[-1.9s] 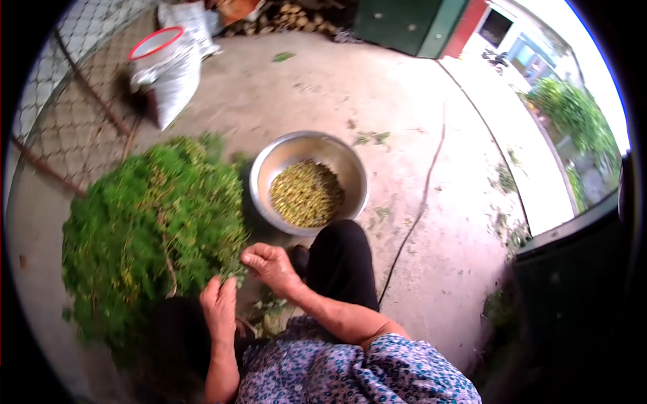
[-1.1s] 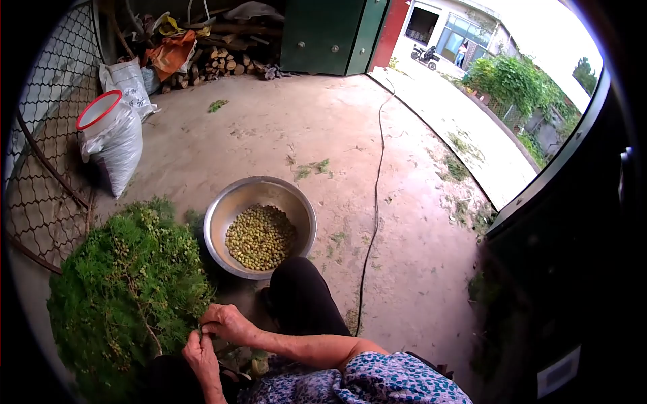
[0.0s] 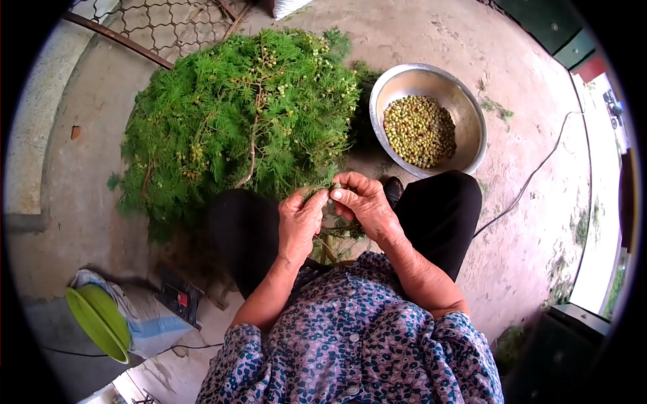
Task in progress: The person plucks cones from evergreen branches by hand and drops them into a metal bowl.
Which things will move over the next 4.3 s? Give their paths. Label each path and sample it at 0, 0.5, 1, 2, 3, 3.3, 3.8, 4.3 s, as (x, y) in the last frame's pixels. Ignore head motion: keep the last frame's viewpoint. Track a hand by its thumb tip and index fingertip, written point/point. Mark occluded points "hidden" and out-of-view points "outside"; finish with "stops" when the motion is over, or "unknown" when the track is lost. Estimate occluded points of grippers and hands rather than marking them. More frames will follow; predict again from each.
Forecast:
small evergreen sprig with pale green cones: (321, 188) (325, 188) (331, 190) (329, 212) (328, 223) (327, 222) (328, 216) (329, 200)
left hand: (324, 193)/(326, 193) (326, 198)/(329, 197) (327, 199)/(335, 206) (321, 190)/(327, 192) (301, 181)/(315, 180) (303, 179)/(323, 185) (311, 186)/(325, 192) (272, 184)/(290, 184)
right hand: (335, 191)/(332, 184) (339, 185)/(337, 194) (341, 188)/(332, 186) (329, 198)/(326, 195) (354, 183)/(346, 176) (337, 188)/(332, 189) (332, 193)/(329, 202) (464, 121)/(451, 122)

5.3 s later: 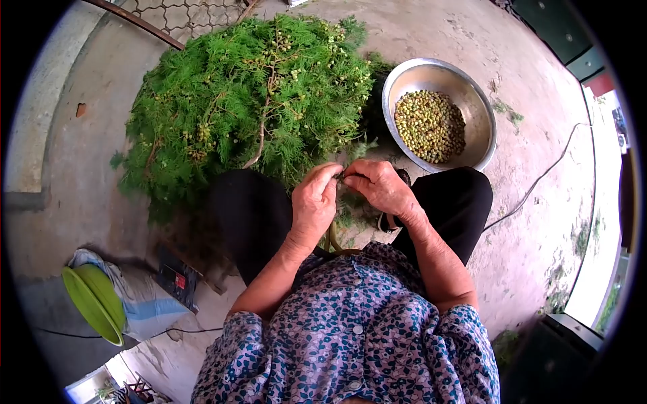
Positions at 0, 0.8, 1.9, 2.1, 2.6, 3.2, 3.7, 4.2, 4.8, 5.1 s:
small evergreen sprig with pale green cones: (344, 194) (347, 190) (344, 194) (345, 197) (345, 196) (342, 193) (357, 195) (351, 200) (347, 204) (338, 199)
left hand: (334, 177)/(338, 162) (342, 180)/(344, 174) (335, 175)/(336, 174) (336, 175)/(340, 176) (316, 164)/(324, 166) (297, 156)/(306, 156) (322, 182)/(315, 158) (343, 180)/(339, 179) (344, 187)/(337, 189) (326, 174)/(333, 179)
right hand: (350, 180)/(349, 175) (355, 174)/(352, 168) (351, 173)/(351, 167) (353, 166)/(350, 170) (447, 128)/(434, 121) (351, 182)/(342, 172) (363, 171)/(362, 170) (354, 179)/(351, 171) (344, 176)/(340, 174) (447, 126)/(422, 119)

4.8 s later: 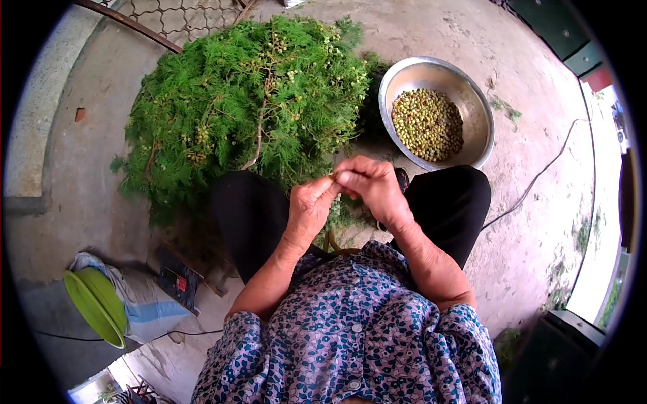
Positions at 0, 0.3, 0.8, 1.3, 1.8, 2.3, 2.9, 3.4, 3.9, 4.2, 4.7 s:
small evergreen sprig with pale green cones: (344, 204) (334, 198) (345, 203) (351, 206) (354, 213) (351, 216) (351, 220) (353, 205) (349, 215) (352, 202) (348, 199)
left hand: (340, 186)/(333, 189) (322, 174)/(329, 179) (291, 159)/(306, 165) (341, 193)/(335, 189) (343, 198)/(331, 201) (341, 205)/(328, 205) (339, 202)/(332, 201) (338, 194)/(333, 189) (337, 193)/(333, 192) (336, 191)/(331, 190) (334, 195)/(329, 189)
right hand: (340, 176)/(336, 174) (443, 123)/(418, 118) (349, 186)/(344, 185) (348, 184)/(346, 181) (350, 171)/(348, 177) (347, 182)/(344, 182) (344, 196)/(340, 188) (362, 169)/(356, 167) (340, 187)/(337, 187) (362, 165)/(357, 163) (416, 134)/(404, 132)

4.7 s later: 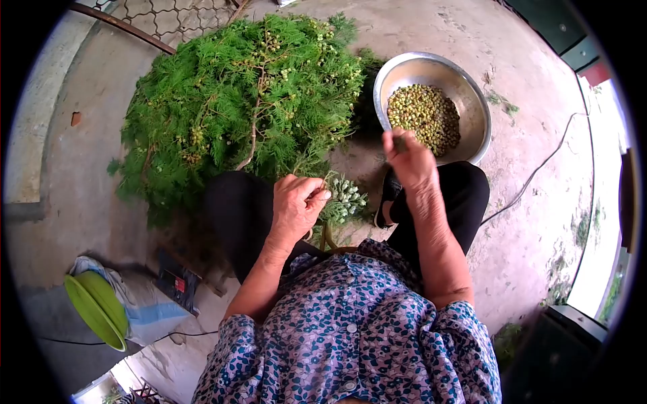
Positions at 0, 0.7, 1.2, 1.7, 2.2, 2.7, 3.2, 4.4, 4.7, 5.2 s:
small evergreen sprig with pale green cones: (342, 197) (344, 199) (340, 200) (343, 205) (332, 198) (339, 211) (328, 178) (393, 142) (388, 129) (365, 133)
left hand: (327, 194)/(322, 187) (333, 195)/(330, 192) (329, 197)/(325, 196) (328, 199)/(330, 195) (316, 194)/(315, 192) (321, 199)/(321, 202) (313, 181)/(304, 180) (202, 298)/(216, 289) (265, 286)/(279, 271) (261, 279)/(282, 275)
right hand: (410, 129)/(398, 128) (349, 171)/(344, 165) (370, 151)/(365, 154) (343, 195)/(338, 189) (374, 148)/(368, 148) (328, 197)/(324, 194) (426, 116)/(421, 112) (405, 133)/(399, 132) (393, 117)/(388, 118) (356, 119)/(353, 124)

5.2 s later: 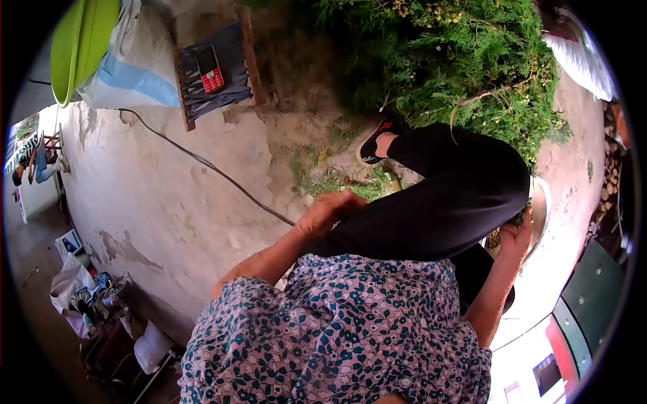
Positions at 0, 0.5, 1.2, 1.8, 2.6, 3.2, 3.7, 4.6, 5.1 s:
small evergreen sprig with pale green cones: (520, 217) (521, 217) (521, 216) (524, 219) (516, 240) (505, 216) (497, 200) (496, 205) (496, 208)
left hand: (354, 194)/(363, 206) (313, 190)/(306, 179) (305, 193)/(310, 193) (311, 157)/(328, 154) (511, 230)/(510, 215) (499, 227)/(499, 222) (497, 211)/(497, 205) (489, 214)/(493, 206) (489, 221)/(494, 209)
right hand: (529, 208)/(522, 202) (530, 208)/(522, 203) (531, 218)/(526, 211) (536, 223)/(531, 217) (533, 253)/(530, 241) (521, 232)/(523, 224) (481, 223)/(486, 220) (506, 235)/(504, 230) (498, 230)/(497, 224)

